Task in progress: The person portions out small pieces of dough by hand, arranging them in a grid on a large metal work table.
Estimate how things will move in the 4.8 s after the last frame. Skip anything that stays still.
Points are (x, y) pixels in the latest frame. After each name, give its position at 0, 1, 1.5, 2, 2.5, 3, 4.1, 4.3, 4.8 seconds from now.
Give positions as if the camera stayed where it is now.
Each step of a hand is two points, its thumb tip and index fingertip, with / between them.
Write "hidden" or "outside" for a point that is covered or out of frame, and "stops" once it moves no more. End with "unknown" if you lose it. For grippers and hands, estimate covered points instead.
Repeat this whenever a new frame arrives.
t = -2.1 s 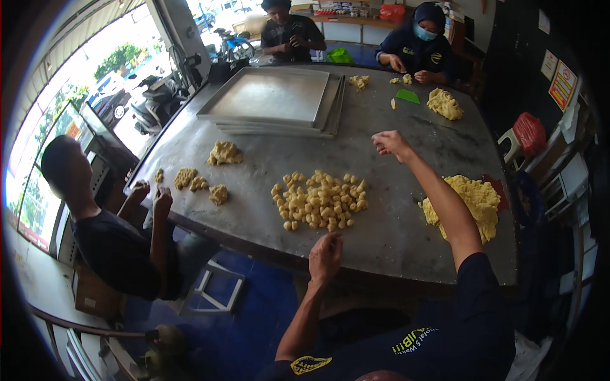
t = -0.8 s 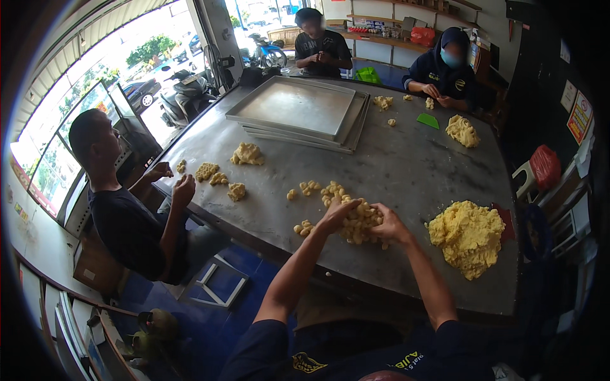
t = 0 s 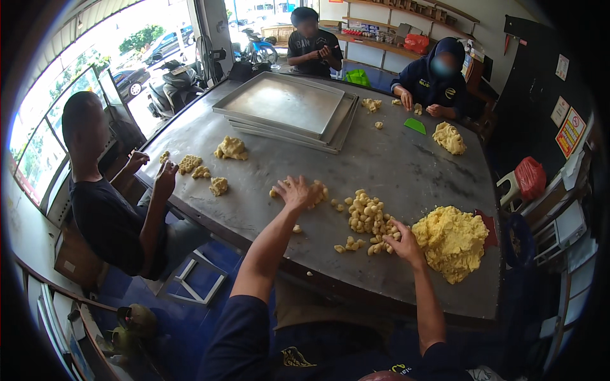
left hand: (320, 185)/(304, 179) (339, 198)/(336, 191) (302, 212)/(286, 201) (343, 219)/(342, 210) (310, 212)/(302, 196) (323, 200)/(323, 196) (330, 145)/(327, 141) (332, 149)/(329, 143) (326, 156)/(325, 150)
right hand: (384, 238)/(392, 220) (385, 230)/(389, 218) (397, 255)/(405, 233) (393, 249)/(398, 233) (426, 272)/(446, 257) (442, 270)/(463, 258) (440, 271)/(460, 260) stops

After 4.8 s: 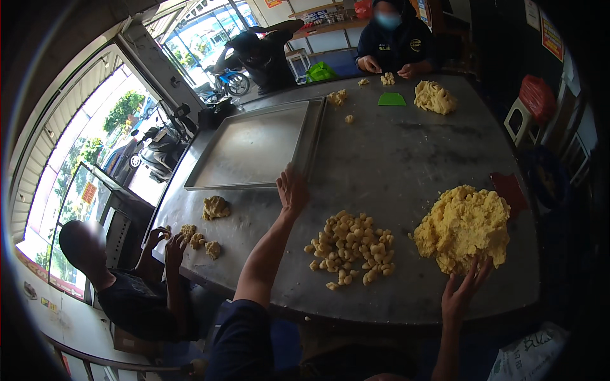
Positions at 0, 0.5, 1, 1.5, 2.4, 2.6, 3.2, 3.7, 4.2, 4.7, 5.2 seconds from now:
left hand: (302, 180)/(299, 174) (299, 201)/(295, 193) (337, 271)/(332, 253) (326, 269)/(321, 267) (318, 271)/(316, 269) (315, 271)/(314, 270) (324, 268)/(323, 266) (331, 271)/(329, 269) (332, 271)/(330, 268) (325, 269)/(323, 266) (324, 269)/(320, 266)
right hand: (458, 273)/(479, 255) (457, 273)/(478, 254) (462, 270)/(484, 254) (473, 269)/(490, 253) (480, 268)/(504, 255) (480, 269)/(504, 256) (483, 260)/(506, 247) (487, 258)/(508, 246) (486, 260)/(508, 248) (482, 258)/(506, 250) (480, 259)/(505, 249)

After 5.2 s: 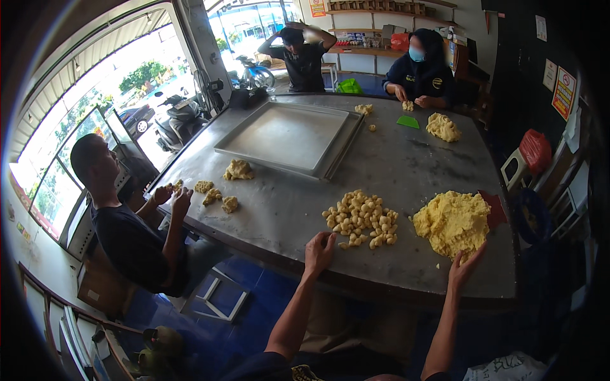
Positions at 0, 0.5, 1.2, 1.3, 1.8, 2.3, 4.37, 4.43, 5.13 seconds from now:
left hand: (334, 235)/(330, 235) (333, 237)/(329, 237) (333, 237)/(329, 237) (333, 237)/(329, 237) (334, 236)/(330, 237) (332, 237)/(328, 236) (361, 252)/(364, 246) (376, 261)/(381, 254) (402, 252)/(398, 237)
right hand: (463, 252)/(485, 243) (463, 254)/(485, 243) (464, 253)/(490, 244) (464, 252)/(488, 243) (465, 251)/(479, 245) (461, 258)/(475, 254) (439, 261)/(456, 251) (442, 262)/(461, 253) (433, 266)/(454, 252)

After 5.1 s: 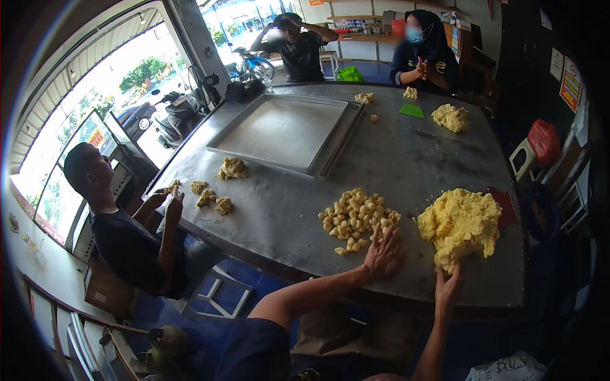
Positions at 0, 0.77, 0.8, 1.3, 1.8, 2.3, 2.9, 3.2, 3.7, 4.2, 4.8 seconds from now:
small dough piece: hidden hidden hidden (385, 256) (385, 273) (383, 275) (373, 267) (372, 265) (398, 266) (390, 272) (391, 281)
pinch of yellow filling: hidden (457, 273) (455, 273) (454, 274) (452, 273) (454, 274) (451, 275) (436, 274) (422, 271) (395, 270) hidden
left hand: (405, 256)/(400, 239) (402, 258)/(400, 242) (402, 257)/(399, 242) (392, 267)/(394, 256) (383, 272)/(380, 262) (381, 274)/(380, 267) (371, 265)/(371, 262) (371, 263)/(370, 258) (396, 262)/(395, 258) (395, 278)/(393, 269) (400, 285)/(399, 275)
right hand: (438, 271)/(461, 256) (454, 277)/(461, 265) (453, 276)/(460, 265) (452, 280)/(463, 265) (453, 279)/(455, 269) (457, 279)/(460, 272) (454, 292)/(455, 278) (435, 278)/(434, 272) (422, 278)/(427, 263) (399, 278)/(400, 266) (395, 277)/(399, 256)

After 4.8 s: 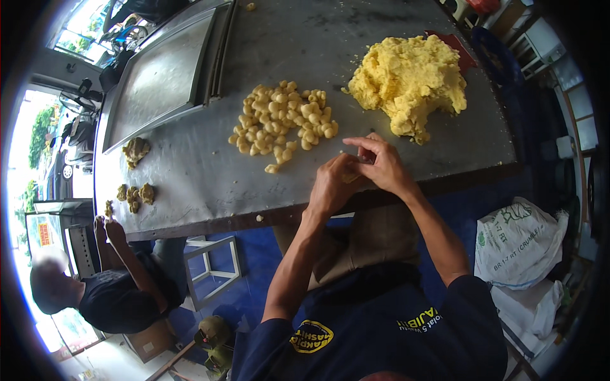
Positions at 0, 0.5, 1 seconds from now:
left hand: (363, 175)/(356, 163) (342, 154)/(346, 156) (345, 166)/(345, 162)
right hand: (352, 168)/(345, 142) (404, 130)/(409, 122) (408, 149)/(409, 131)

